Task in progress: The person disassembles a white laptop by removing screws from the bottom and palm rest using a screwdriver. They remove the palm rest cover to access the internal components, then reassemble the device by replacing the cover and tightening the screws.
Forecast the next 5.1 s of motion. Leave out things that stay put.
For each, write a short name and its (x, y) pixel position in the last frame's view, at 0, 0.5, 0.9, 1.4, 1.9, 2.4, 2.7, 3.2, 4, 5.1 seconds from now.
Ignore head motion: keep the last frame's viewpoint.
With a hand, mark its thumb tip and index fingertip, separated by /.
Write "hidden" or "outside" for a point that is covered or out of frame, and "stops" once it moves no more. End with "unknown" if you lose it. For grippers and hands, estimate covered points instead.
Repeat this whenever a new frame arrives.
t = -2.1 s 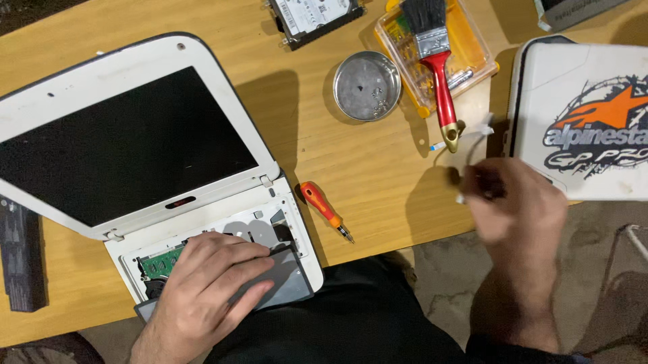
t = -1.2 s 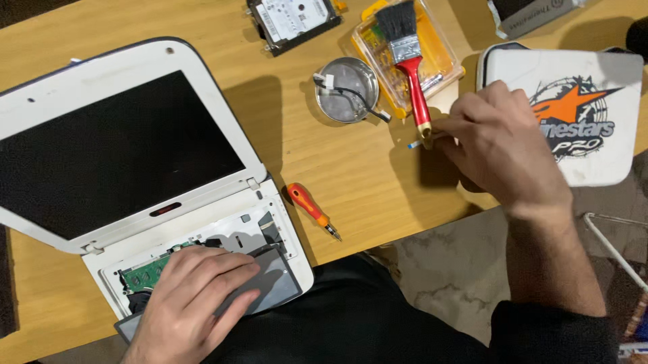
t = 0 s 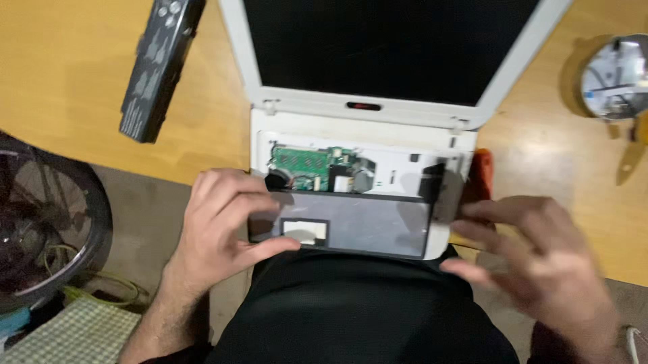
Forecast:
grey metal cover plate with black border: (339, 224) (344, 214) (350, 171) (339, 176) (344, 178) (332, 156) (341, 160) (329, 158) stops
orange and red screwdriver: (483, 180) (483, 180) (483, 180) (483, 180) (483, 180) (485, 172) (590, 136) (566, 143) (534, 180) (522, 185)
tiny silver screw: hidden hidden hidden hidden hidden hidden (505, 127) (509, 105) (450, 179) (446, 176)
left hand: (301, 248)/(275, 205) (278, 245)/(252, 183) (290, 204)/(276, 148) (289, 206)/(279, 145) (291, 220)/(286, 152) (403, 197)/(427, 197) (430, 204)/(437, 186) (433, 208)/(437, 186) (434, 213)/(430, 186) (431, 215)/(444, 181)
right hand: (453, 266)/(466, 226) (396, 248)/(418, 215) (408, 213)/(423, 177) (407, 228)/(422, 189) (421, 228)/(440, 207) (482, 186)/(498, 175) (531, 137)/(577, 123) (509, 124)/(551, 130) (470, 193)/(556, 169) (458, 191)/(541, 179)

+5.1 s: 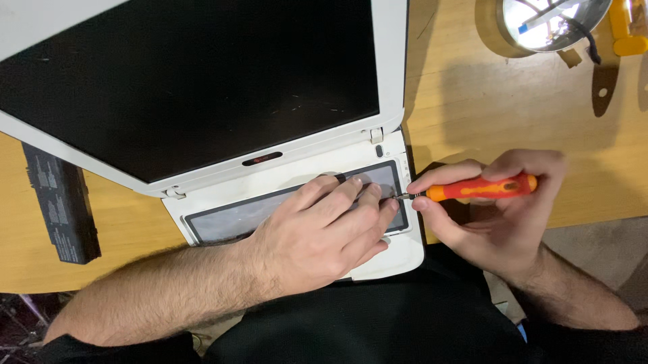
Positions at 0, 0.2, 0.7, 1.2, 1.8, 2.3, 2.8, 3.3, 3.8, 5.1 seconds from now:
orange and red screwdriver: (472, 189) (460, 211) (430, 238) (420, 234) (420, 235) (420, 231) (424, 225) (420, 237) (429, 231) (421, 230)
left hand: (392, 239)/(392, 201) (393, 238)/(392, 199) (390, 240)/(388, 206) (390, 245)/(383, 212) (387, 246)/(374, 211) (390, 246)/(364, 221) (388, 245)/(376, 211) stops
right hand: (411, 204)/(490, 178) (409, 206)/(465, 201) (422, 237)/(400, 209) (424, 246)/(439, 239) (409, 225)/(440, 245) (393, 233)/(434, 239) (406, 229)/(447, 240) (408, 236)/(432, 243) (403, 221)/(452, 244) (402, 230)/(438, 241)

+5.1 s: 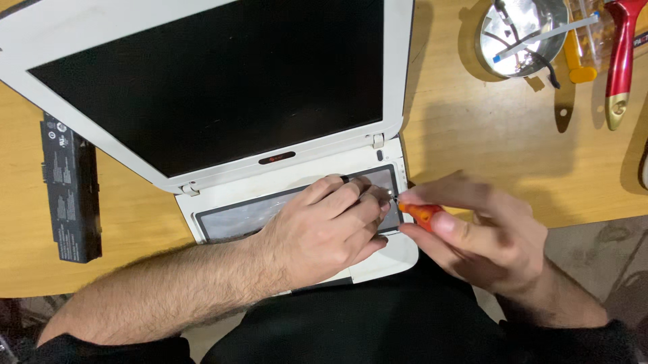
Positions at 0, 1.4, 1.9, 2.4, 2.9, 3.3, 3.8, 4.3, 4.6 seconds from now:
white netbook laptop with dark grey shell: (279, 169) (307, 244) (300, 242) (311, 209) (190, 269) (271, 206) (323, 208) stops
orange and red screwdriver: (422, 213) (487, 210) (464, 241) (476, 214) (323, 302) (355, 265) (421, 189) (314, 31) (316, 31)
left hand: (387, 242)/(374, 211) (186, 260)/(172, 238) (179, 293)/(205, 268) (320, 287)/(312, 235) outside/(158, 337) (160, 262)/(171, 232) (216, 204)/(204, 211) (252, 133)/(217, 143) (211, 71)/(188, 99)
right hand: (402, 221)/(438, 219) (470, 193)/(450, 179) (442, 227)/(429, 216) (462, 222)/(427, 181) (306, 293)/(261, 284) (349, 265)/(306, 245) (388, 206)/(374, 180) (293, 44)/(306, 17) (296, 37)/(306, 19)

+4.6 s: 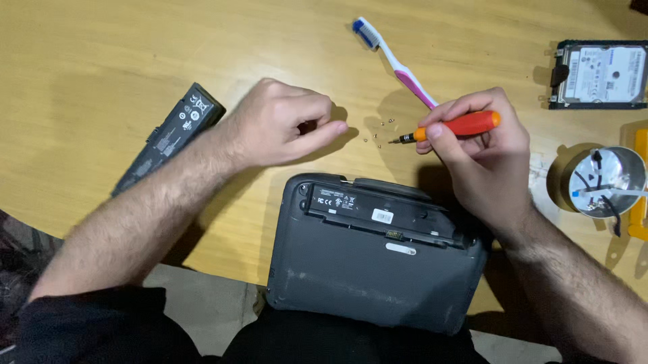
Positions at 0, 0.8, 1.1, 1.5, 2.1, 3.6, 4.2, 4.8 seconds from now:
white netbook laptop with dark grey shell: (377, 255) (379, 250) (383, 251) (406, 256) (412, 255) (406, 255) stops
orange and red screwdriver: (453, 127) (446, 126) (461, 124) (431, 197) (430, 197) hidden (389, 209) (379, 210)
left hand: (345, 121)/(313, 133) (340, 168)/(335, 167) (345, 177)/(341, 162) (359, 198)/(337, 178) (381, 245)/(365, 200) (376, 249)/(364, 186) (376, 248)/(363, 188) (385, 221)/(371, 187)
right hand: (433, 125)/(448, 116) (423, 127)/(439, 117) (436, 124)/(454, 114) (404, 207)/(427, 179) (396, 197)/(433, 187) (394, 227)/(375, 199) (388, 222)/(394, 211) (387, 227)/(381, 205)

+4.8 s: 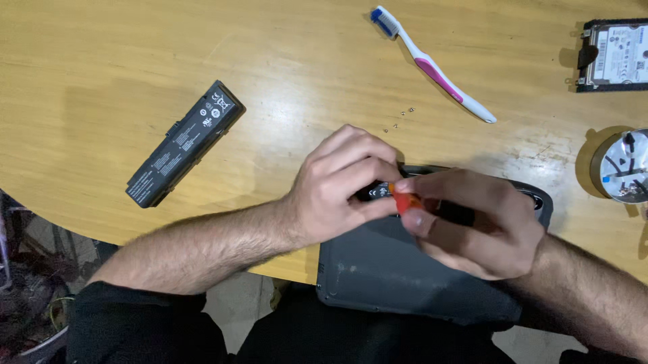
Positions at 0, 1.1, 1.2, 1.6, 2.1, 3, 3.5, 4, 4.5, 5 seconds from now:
white netbook laptop with dark grey shell: (427, 248) (429, 249) (429, 249) (429, 248) (428, 250) (423, 246) (421, 244) (423, 246) (400, 227) (400, 227)
orange and red screwdriver: (406, 201) (402, 209) (407, 196) (400, 197) (409, 200) (479, 151) (443, 135) (456, 131) (551, 186) (558, 193)
tiny silver screw: (385, 130) (385, 130) (385, 130) (385, 130) (385, 130) (385, 130) (385, 130) (392, 133) (457, 192) (467, 187)
left hand: (412, 212)/(397, 178) (406, 196)/(407, 180) (407, 193)/(410, 176) (400, 187)/(408, 177) (407, 194)/(410, 171) (391, 190)/(380, 160) (380, 177)/(370, 165) (380, 181)/(385, 167) (381, 184)/(394, 160) (467, 252)/(452, 192)
right hand: (414, 218)/(408, 196) (398, 219)/(419, 220) (391, 218)/(417, 212) (391, 216)/(406, 210) (392, 217)/(424, 208) (464, 152)/(491, 125) (428, 138)/(445, 119) (443, 136)/(459, 114) (529, 183)/(568, 170) (532, 193)/(583, 181)

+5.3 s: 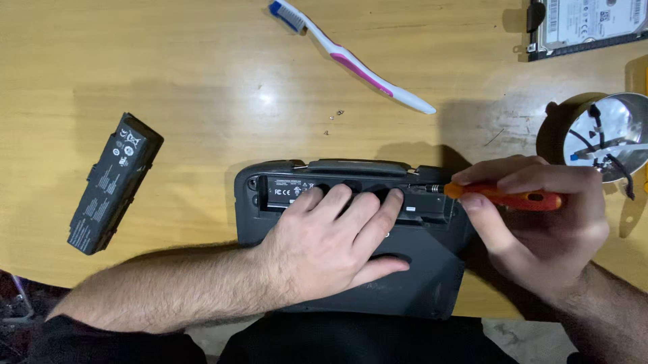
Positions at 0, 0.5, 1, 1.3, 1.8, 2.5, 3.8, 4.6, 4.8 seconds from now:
orange and red screwdriver: (494, 195) (489, 200) (488, 207) (491, 217) (470, 218) (462, 222) (454, 224) (430, 215) (436, 215)
left hand: (412, 267)/(395, 192) (414, 269)/(402, 191) (417, 269)/(404, 185) (419, 276)/(405, 183) (419, 274)/(406, 183) (418, 271)/(404, 185) stops
right hand: (465, 197)/(514, 184) (462, 203)/(510, 191) (457, 208)/(501, 199) (462, 215)/(485, 215) (442, 221)/(480, 219) (440, 223)/(452, 220) (426, 236)/(480, 240) (419, 200)/(432, 222) (420, 204)/(453, 231)

